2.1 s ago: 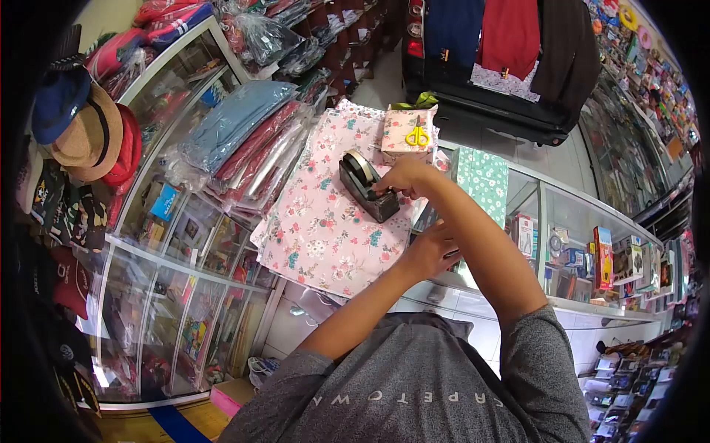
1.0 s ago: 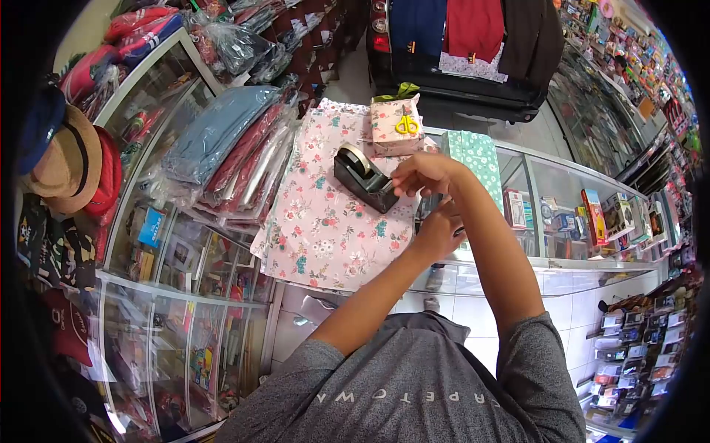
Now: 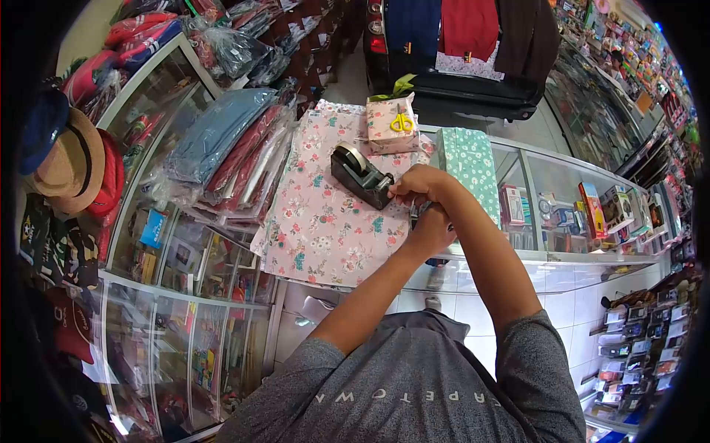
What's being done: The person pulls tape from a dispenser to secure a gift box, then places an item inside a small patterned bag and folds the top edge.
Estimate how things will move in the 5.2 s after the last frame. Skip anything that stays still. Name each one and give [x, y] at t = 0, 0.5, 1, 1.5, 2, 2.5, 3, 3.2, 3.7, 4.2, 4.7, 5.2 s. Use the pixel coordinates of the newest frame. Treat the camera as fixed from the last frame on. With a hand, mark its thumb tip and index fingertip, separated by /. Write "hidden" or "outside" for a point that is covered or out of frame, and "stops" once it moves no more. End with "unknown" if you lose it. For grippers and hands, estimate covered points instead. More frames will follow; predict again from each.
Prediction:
green daisy-patterned gift package: [466, 181] [468, 180] [470, 173] [483, 170] [495, 167] [492, 168] [497, 163] stops
piece of clear adhesive tape: [387, 189] [386, 191] [404, 189] [520, 194] [525, 203] hidden hidden hidden hidden hidden hidden hidden
left hand: [461, 228]/[462, 212] [464, 222]/[465, 208] [458, 231]/[461, 222] [493, 222]/[499, 211] [499, 221]/[511, 203] [500, 221]/[503, 191] [515, 194]/[515, 181] [514, 196]/[516, 184] [511, 196]/[514, 189] [509, 199]/[518, 193] [513, 204]/[521, 197] [512, 213]/[516, 211]
right hand: [390, 191]/[390, 197] [386, 191]/[386, 199] [412, 189]/[411, 192] [526, 200]/[521, 199] [529, 209]/[525, 202] [508, 220]/[511, 180] [506, 219]/[508, 188] [507, 218]/[507, 190] [508, 218]/[508, 190] [507, 217]/[510, 185] [510, 212]/[504, 194] [510, 214]/[504, 203]

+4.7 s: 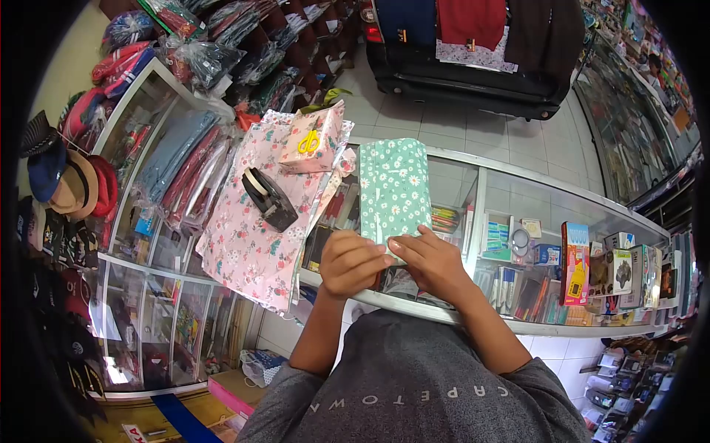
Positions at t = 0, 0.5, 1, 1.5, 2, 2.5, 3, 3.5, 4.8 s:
left hand: [386, 260]/[389, 256] [376, 272]/[385, 270] [372, 282]/[381, 276] [399, 295]/[403, 293] [399, 277]/[388, 239] [395, 270]/[387, 225] [394, 268]/[385, 225] [393, 269]/[382, 213] [408, 237]/[412, 214]
right hand: [406, 261]/[385, 242] [410, 262]/[386, 253] [413, 284]/[395, 273] [415, 267]/[410, 264] [408, 265]/[404, 239] [405, 268]/[415, 228] [400, 234]/[393, 213] [416, 218]/[414, 215] [407, 264]/[411, 228]

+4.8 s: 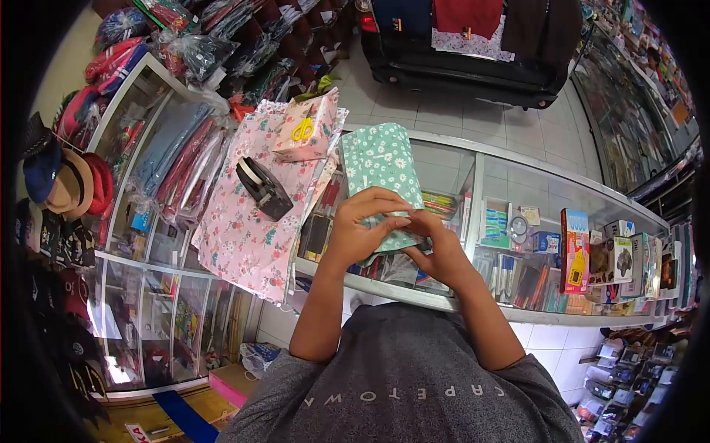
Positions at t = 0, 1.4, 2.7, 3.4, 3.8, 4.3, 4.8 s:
piece of clear adhesive tape: hidden hidden [395, 206] [402, 216] stops
left hand: [403, 222]/[407, 199] [395, 268]/[376, 231] [380, 250]/[384, 208] [384, 254]/[392, 217] [386, 254]/[391, 221] stops
right hand: [403, 250]/[407, 214] [404, 247]/[421, 191] [403, 211]/[402, 202] [406, 220]/[407, 219] [409, 219]/[410, 217] [410, 224]/[409, 222] [409, 215]/[407, 215]

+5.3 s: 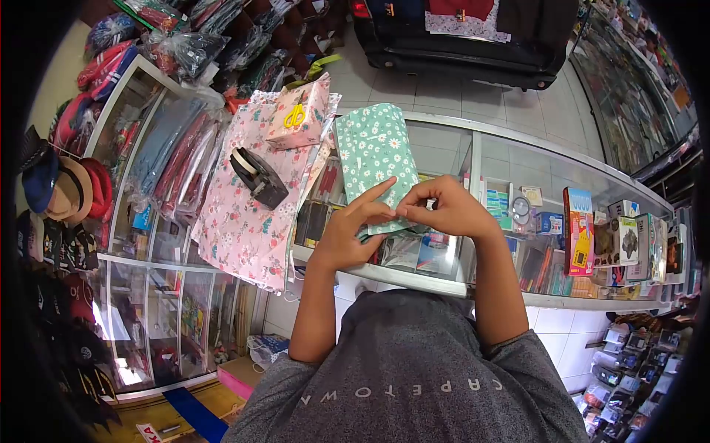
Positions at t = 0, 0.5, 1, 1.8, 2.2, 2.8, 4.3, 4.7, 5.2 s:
piece of clear adhesive tape: [398, 213] [398, 194] [388, 198] [392, 199] [398, 206] [405, 203] [383, 214] [379, 221] [385, 223]
left hand: [382, 235]/[390, 210] [381, 234]/[380, 189] [381, 231]/[382, 207] [383, 233]/[391, 199] [381, 235]/[393, 205] [386, 232]/[385, 210] [368, 220]/[375, 221] [369, 222]/[370, 218] [378, 222]/[376, 220]
right hand: [404, 213]/[399, 211] [401, 188]/[393, 183] [392, 198]/[390, 200] [396, 204]/[397, 196] [401, 211]/[402, 209] [408, 198]/[407, 204] [398, 211]/[392, 211] [385, 223]/[383, 225] [388, 225]/[387, 226]

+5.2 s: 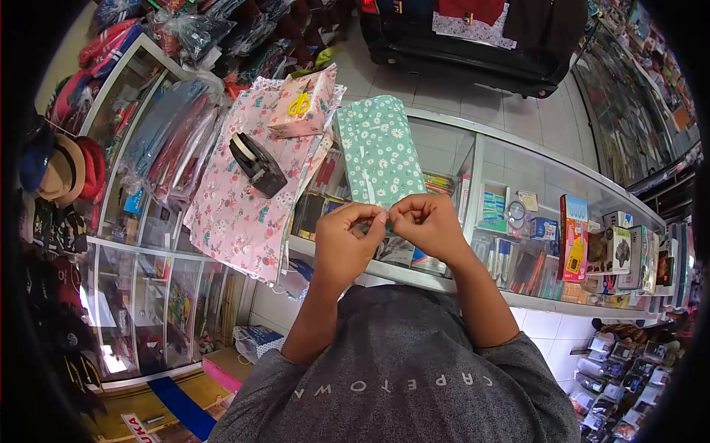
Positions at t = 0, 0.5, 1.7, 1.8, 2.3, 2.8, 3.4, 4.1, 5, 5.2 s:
piece of clear adhesive tape: [388, 217] [391, 226] [426, 175] [431, 174] [419, 211] [400, 221] [397, 219] hidden hidden hidden
left hand: [382, 216]/[380, 214] [378, 223]/[382, 228] [383, 223]/[387, 192] [383, 222]/[388, 193] [384, 222]/[391, 211] [384, 224]/[390, 208] [384, 224]/[390, 204] [384, 224]/[389, 209] [384, 224]/[387, 195] [384, 223]/[388, 198]
right hand: [391, 220]/[389, 220] [398, 223]/[394, 225] [429, 173]/[423, 175] [435, 172]/[430, 171] [422, 215]/[424, 205] [398, 230]/[400, 221] [394, 226]/[396, 220] [398, 230]/[399, 222] [409, 220]/[413, 217] [400, 225]/[401, 220]

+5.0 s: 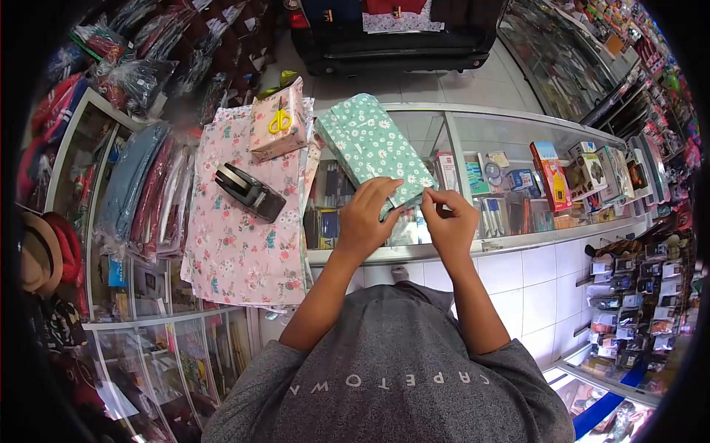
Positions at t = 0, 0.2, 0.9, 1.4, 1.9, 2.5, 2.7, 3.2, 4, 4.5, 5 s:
left hand: [400, 209]/[400, 180] [401, 208]/[403, 182] [400, 207]/[410, 194] [398, 207]/[409, 192] [399, 209]/[409, 192] [397, 206]/[409, 190] [397, 207]/[408, 190] [397, 206]/[401, 191] [395, 212]/[390, 181] [391, 211]/[385, 175] [342, 222]/[326, 193]
right hand: [423, 197]/[425, 194] [416, 205]/[418, 199] [414, 211]/[415, 201] [413, 213]/[413, 207] [414, 220]/[409, 203] [414, 236]/[405, 201] [419, 235]/[404, 211] [417, 196]/[410, 183] [409, 198]/[408, 189] [414, 203]/[411, 171] [398, 209]/[394, 193]

